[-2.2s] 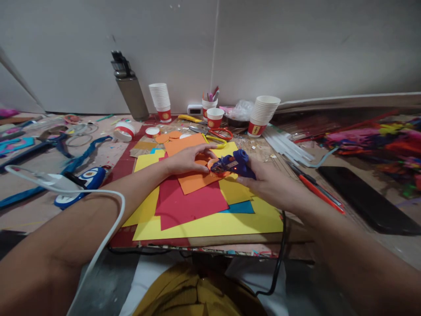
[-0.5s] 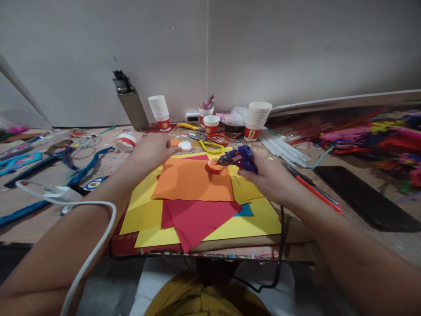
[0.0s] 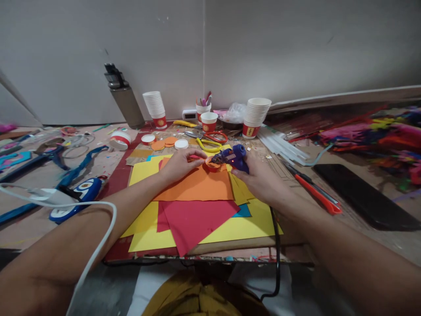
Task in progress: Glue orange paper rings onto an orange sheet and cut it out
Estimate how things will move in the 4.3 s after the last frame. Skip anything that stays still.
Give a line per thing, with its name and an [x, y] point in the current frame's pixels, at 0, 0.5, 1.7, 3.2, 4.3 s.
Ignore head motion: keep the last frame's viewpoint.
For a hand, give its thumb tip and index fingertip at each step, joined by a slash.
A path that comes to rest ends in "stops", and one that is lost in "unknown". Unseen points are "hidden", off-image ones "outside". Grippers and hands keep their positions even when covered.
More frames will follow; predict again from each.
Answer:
left hand: [204, 161]/[207, 159] [204, 165]/[208, 165] [204, 167]/[209, 162] [236, 178]/[231, 179] [233, 178]/[226, 181]
right hand: [232, 169]/[229, 160] [233, 169]/[229, 158] [233, 168]/[230, 158] [257, 167]/[251, 172] [282, 147]/[286, 142]

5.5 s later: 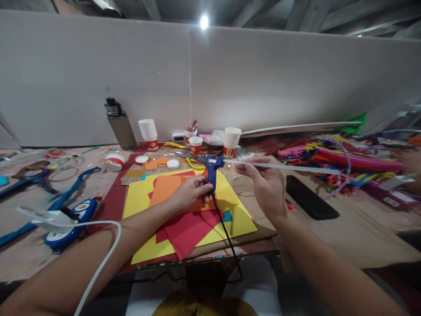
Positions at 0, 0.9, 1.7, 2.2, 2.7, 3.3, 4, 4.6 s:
blue hot glue gun: [212, 166] [214, 167] [224, 167] [219, 172] [217, 172] [214, 172] [217, 173] [213, 172]
long translucent glue stick: [289, 168] [272, 174] [292, 150] [281, 149] [270, 150] [265, 150] [266, 146] [260, 147]
left hand: [216, 185]/[212, 190] [219, 186]/[215, 187] [196, 179]/[197, 173] [198, 184]/[198, 175] stops
right hand: [247, 163]/[249, 162] [221, 168]/[222, 166] [223, 175]/[222, 172] [220, 181]/[220, 179] [220, 182]/[219, 178] [215, 181]/[215, 179] [220, 182]/[220, 178] [216, 180]/[216, 177]

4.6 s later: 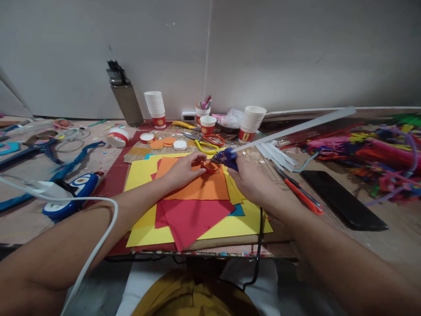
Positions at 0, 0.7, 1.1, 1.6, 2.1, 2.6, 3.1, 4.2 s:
blue hot glue gun: [226, 158] [225, 159] [230, 158] [226, 158] [234, 160] [236, 158] [240, 155] [241, 153]
long translucent glue stick: [295, 130] [305, 132] [305, 128] [308, 129] [295, 120] [315, 119] [337, 116] [314, 132]
left hand: [205, 169]/[209, 159] [206, 170]/[209, 160] [205, 170]/[208, 160] [205, 170]/[209, 162] [205, 172]/[209, 160] [204, 168]/[209, 158] [198, 168]/[201, 159] [144, 143]/[145, 142]
right hand: [228, 167]/[229, 164] [227, 169]/[226, 166] [234, 168]/[234, 164] [229, 169]/[229, 165] [234, 169]/[231, 173] [238, 167]/[238, 164] [241, 165]/[238, 163] [238, 161]/[238, 163]

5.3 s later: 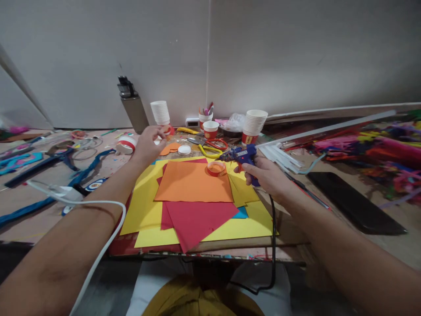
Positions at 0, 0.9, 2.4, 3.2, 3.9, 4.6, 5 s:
blue hot glue gun: [243, 155] [242, 159] [242, 160] [241, 159] [239, 163] [257, 159] [240, 174]
wide orange paper ring: [167, 132] [216, 189] stops
long translucent glue stick: [324, 130] [322, 124] [326, 123] [329, 123] [327, 126] [331, 122] [321, 131]
left hand: [164, 139]/[164, 139] [211, 174]/[204, 174] [215, 195]/[213, 181] [216, 192]/[217, 179] [218, 192]/[217, 183] [217, 192]/[211, 177] [217, 192]/[211, 177]
right hand: [241, 164]/[239, 169] [241, 168]/[241, 171] [241, 170]/[241, 170] [241, 170]/[242, 171] [238, 172]/[238, 169] [257, 169]/[254, 172] [241, 184]/[244, 185]

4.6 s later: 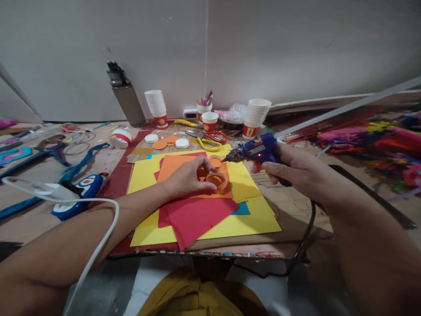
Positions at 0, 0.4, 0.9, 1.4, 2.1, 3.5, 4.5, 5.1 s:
blue hot glue gun: [261, 152] [242, 168] [238, 170] [237, 171] stops
long translucent glue stick: [349, 108] [336, 119] [327, 130] [326, 136] [324, 158] [322, 156] [323, 156] [323, 166]
right hand: [260, 163]/[257, 166] [242, 179]/[246, 180] [238, 179]/[242, 180] [235, 180]/[233, 177] [237, 183]/[238, 179] [238, 183]/[240, 180] [239, 181]/[238, 178] [239, 183]/[234, 175]

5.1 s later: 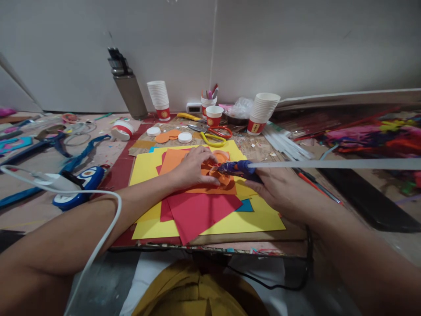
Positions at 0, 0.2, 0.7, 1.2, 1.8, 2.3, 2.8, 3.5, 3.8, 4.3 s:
long translucent glue stick: [337, 164] [336, 161] [335, 171] [339, 170] [355, 167] [353, 166] [356, 169] [357, 166] [357, 160] [353, 154]
left hand: [219, 184]/[217, 166] [220, 183]/[217, 166] [220, 183]/[216, 169] [220, 183]/[216, 169] [219, 168]/[218, 142] [200, 144]/[199, 135] [188, 132]/[183, 130] [201, 140]/[203, 132] [210, 163]/[212, 133] [214, 177]/[217, 161]
right hand: [244, 179]/[239, 172] [247, 179]/[241, 174] [246, 180]/[239, 177] [247, 179]/[247, 178] [248, 180]/[244, 175] [250, 179]/[244, 179] [250, 179]/[244, 178] [250, 180]/[242, 173] [249, 179]/[247, 176] [249, 180]/[248, 175]

